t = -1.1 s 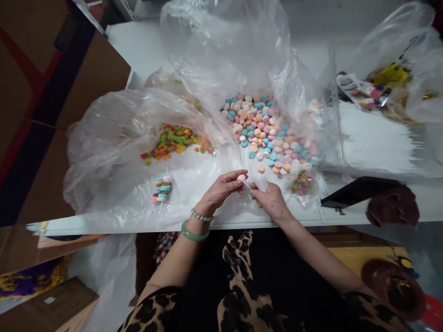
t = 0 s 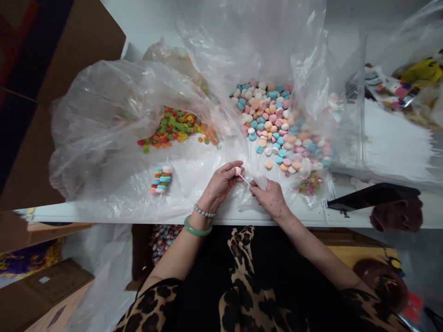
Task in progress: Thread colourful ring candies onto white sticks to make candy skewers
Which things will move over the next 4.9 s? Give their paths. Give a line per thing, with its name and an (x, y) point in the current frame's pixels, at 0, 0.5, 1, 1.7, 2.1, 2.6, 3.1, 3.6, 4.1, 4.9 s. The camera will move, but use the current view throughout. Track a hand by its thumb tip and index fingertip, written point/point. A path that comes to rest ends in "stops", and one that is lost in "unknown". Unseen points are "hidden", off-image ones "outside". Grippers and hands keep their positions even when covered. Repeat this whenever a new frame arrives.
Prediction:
bundle of white sticks: (263, 184) (256, 181) (258, 176) (257, 179) (259, 180) (258, 180) (258, 182) (250, 187) (245, 192) (245, 184)
white skewer stick: (246, 181) (247, 181) (246, 177) (243, 179) (244, 179) (245, 183) (243, 183) (234, 187) (232, 191) (232, 185)
pink marshmallow: (238, 171) (245, 175) (243, 173) (240, 175) (240, 175) (241, 180) (240, 181) (232, 185) (230, 189) (231, 183)
orange ring candy: hidden hidden hidden hidden hidden hidden hidden (216, 175) (219, 183) (227, 176)
left hand: (241, 169)/(242, 164) (246, 174)/(250, 174) (244, 168)/(246, 168) (199, 142)/(202, 142) (210, 146)/(212, 145) (204, 140)/(205, 138) (206, 159)/(209, 158) (214, 173)/(214, 175) (221, 183)/(216, 184) (227, 175)/(230, 180)
right hand: (251, 187)/(250, 187) (249, 183)/(247, 184) (245, 179)/(246, 180) (243, 183)/(242, 181) (245, 184)/(242, 181) (244, 188)/(243, 186) (245, 189)/(241, 185) (237, 194)/(235, 192) (235, 198)/(231, 194) (230, 190)/(233, 191)

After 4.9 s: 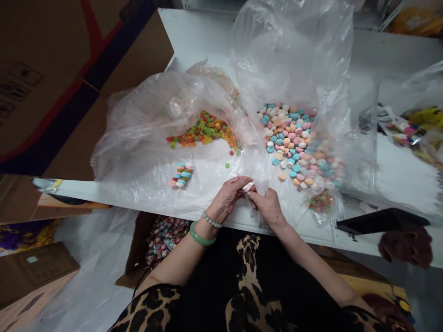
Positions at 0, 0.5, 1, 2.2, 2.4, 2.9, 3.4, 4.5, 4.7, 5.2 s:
bundle of white sticks: (262, 190) (270, 184) (272, 185) (319, 195) (319, 194) (319, 194) (311, 195) (249, 187) (243, 184) (243, 177)
white skewer stick: (250, 189) (254, 182) (256, 183) (303, 184) (303, 184) (303, 184) (294, 188) (233, 185) (226, 184) (227, 171)
pink marshmallow: (249, 187) (254, 182) (256, 183) (303, 184) (303, 184) (303, 183) (294, 188) (233, 185) (226, 184) (227, 171)
orange ring candy: (247, 179) (251, 176) (253, 178) (303, 178) (303, 177) (302, 177) (292, 181) (228, 181) (222, 179) (223, 166)
blue marshmallow: hidden hidden hidden hidden hidden hidden (271, 150) (218, 175) (216, 174) (221, 179)
left hand: (249, 178)/(249, 184) (241, 169)/(241, 166) (232, 153)/(235, 154) (281, 163)/(279, 162) (279, 160)/(278, 160) (275, 160)/(277, 157) (271, 160)/(275, 153) (217, 173)/(221, 170) (212, 174)/(220, 169) (222, 181)/(231, 176)
right hand: (248, 193)/(249, 195) (254, 187)/(254, 187) (257, 188)/(258, 189) (302, 190)/(302, 191) (302, 188)/(303, 190) (302, 189)/(302, 191) (294, 195)/(292, 194) (234, 191)/(236, 190) (229, 190)/(231, 189) (227, 178)/(230, 179)

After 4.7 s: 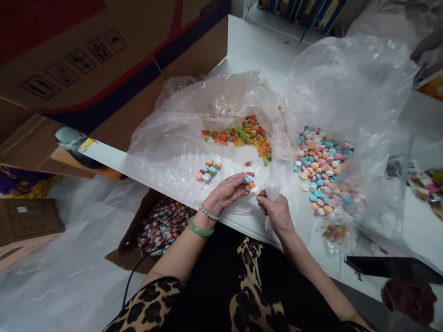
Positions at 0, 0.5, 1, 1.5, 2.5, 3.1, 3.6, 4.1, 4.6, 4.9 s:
bundle of white sticks: (273, 196) (276, 189) (278, 198) (274, 200) (277, 194) (274, 205) (267, 201) (269, 201) (265, 189) (277, 195)
white skewer stick: (255, 191) (261, 179) (262, 188) (260, 188) (264, 182) (258, 197) (255, 195) (253, 195) (254, 187) (263, 188)
pink marshmallow: (255, 191) (261, 179) (262, 188) (260, 188) (264, 182) (259, 199) (256, 196) (255, 196) (256, 188) (264, 189)
orange ring candy: (252, 185) (259, 174) (261, 182) (259, 183) (263, 176) (256, 194) (252, 190) (251, 191) (253, 185) (262, 184)
blue marshmallow: (249, 179) (257, 186) (258, 194) (255, 198) (257, 187) (246, 179) (248, 181) (245, 182) (252, 181) (261, 180)
left hand: (247, 178)/(253, 176) (259, 189)/(265, 185) (260, 191)/(259, 192) (260, 190)/(260, 191) (261, 190)/(259, 180) (246, 179)/(247, 176) (250, 183)/(249, 179) (247, 176)/(249, 181) (251, 176)/(254, 181) (246, 167)/(247, 166)
right hand: (257, 197)/(258, 197) (261, 186)/(261, 188) (262, 195)/(264, 200) (260, 196)/(262, 201) (263, 189)/(262, 189) (261, 205)/(258, 202) (258, 198)/(255, 201) (258, 202)/(256, 201) (252, 189)/(254, 193) (263, 193)/(263, 193)

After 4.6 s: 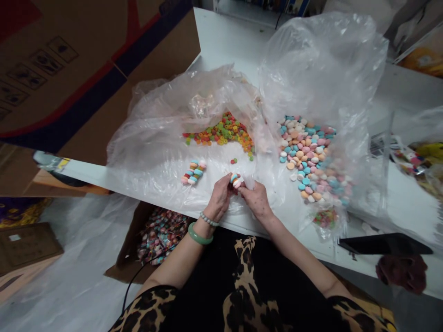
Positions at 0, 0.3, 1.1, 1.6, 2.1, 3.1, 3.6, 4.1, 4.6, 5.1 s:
bundle of white sticks: (250, 184) (263, 189) (273, 190) (268, 199) (266, 197) (329, 205) (328, 205) (321, 208) (274, 205) (263, 202)
white skewer stick: (239, 184) (249, 184) (257, 183) (252, 194) (253, 193) (313, 193) (311, 194) (301, 198) (258, 199) (251, 198)
pink marshmallow: (241, 185) (249, 185) (258, 184) (253, 195) (254, 194) (313, 195) (312, 195) (302, 199) (260, 200) (253, 199)
orange ring candy: (238, 183) (247, 180) (255, 179) (249, 190) (252, 190) (312, 190) (310, 190) (300, 194) (256, 196) (249, 195)
blue marshmallow: (236, 179) (245, 176) (253, 175) (246, 187) (251, 186) (312, 186) (310, 185) (299, 189) (253, 192) (245, 193)
green ring candy: hidden (235, 161) (237, 173) (239, 182) (267, 182) (314, 182) (312, 181) (298, 185) (250, 188) (242, 190)
peach marshmallow: hidden hidden hidden hidden hidden hidden (288, 172) (275, 172) (241, 179) (240, 187)
left hand: (234, 173)/(238, 178) (229, 165)/(231, 164) (237, 162)/(237, 165) (241, 175)/(237, 178) (253, 182)/(247, 185) (294, 167)/(296, 169) (291, 177)/(291, 179) (285, 173)/(284, 166) (246, 177)/(244, 177) (242, 180)/(245, 181)
right hand: (237, 187)/(240, 190) (249, 189)/(249, 189) (260, 190)/(258, 188) (256, 202)/(253, 200) (254, 197)/(253, 199) (315, 199)/(311, 197) (314, 198)/(310, 198) (304, 205)/(300, 204) (263, 207)/(260, 206) (253, 200)/(254, 206)

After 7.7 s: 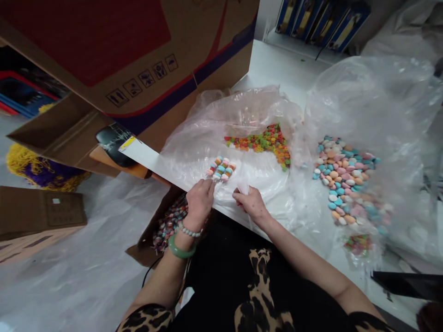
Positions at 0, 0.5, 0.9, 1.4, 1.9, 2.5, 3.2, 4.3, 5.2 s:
bundle of white sticks: (244, 190) (285, 217) (339, 214) (345, 218) (346, 221) (345, 220) (350, 223) (303, 213) (318, 210)
white skewer stick: hidden hidden (329, 198) (332, 204) (333, 213) (332, 210) (336, 211) (295, 206) (305, 204)
white marshmallow: hidden hidden hidden hidden (325, 180) (325, 180) (323, 182) (291, 200) (303, 201)
left hand: (219, 185)/(219, 189) (276, 194)/(266, 197) (317, 189)/(307, 191) (320, 186)/(320, 188) (310, 198)/(312, 194) (316, 187)/(318, 185) (327, 185)/(327, 178) (291, 197)/(293, 197) (277, 180)/(278, 182)
right hand: (233, 196)/(234, 196) (273, 211)/(269, 210) (325, 213)/(322, 211) (334, 213)/(332, 213) (334, 217)/(332, 216) (334, 217)/(331, 216) (337, 217)/(332, 215) (297, 210)/(294, 214) (306, 209)/(304, 210)

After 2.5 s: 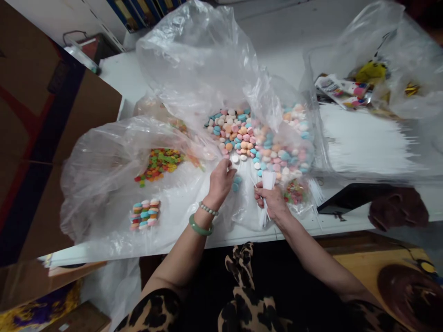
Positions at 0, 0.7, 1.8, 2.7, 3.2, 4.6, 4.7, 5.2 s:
bundle of white sticks: (268, 184) (268, 187) (227, 208) (236, 196) (235, 200) (227, 211) (226, 212) (260, 188)
white skewer stick: (253, 183) (252, 184) (217, 206) (224, 198) (222, 201) (216, 212) (215, 212) (246, 186)
white marshmallow: (235, 159) (230, 164) (213, 202) (220, 196) (219, 199) (212, 211) (211, 210) (245, 185)
orange ring candy: hidden hidden hidden hidden (197, 192) (199, 208) (203, 209) (241, 180)
left hand: (233, 170)/(233, 166) (234, 165)/(234, 157) (210, 199)/(216, 196) (199, 188)/(202, 188) (195, 200)/(197, 200) (198, 205)/(199, 207) (204, 207)/(203, 209) (234, 198)/(240, 195)
right hand: (256, 190)/(258, 187) (254, 191)/(254, 189) (219, 209)/(221, 213) (225, 204)/(228, 203) (223, 206)/(227, 204) (221, 216)/(223, 220) (218, 215)/(221, 220) (245, 192)/(248, 192)

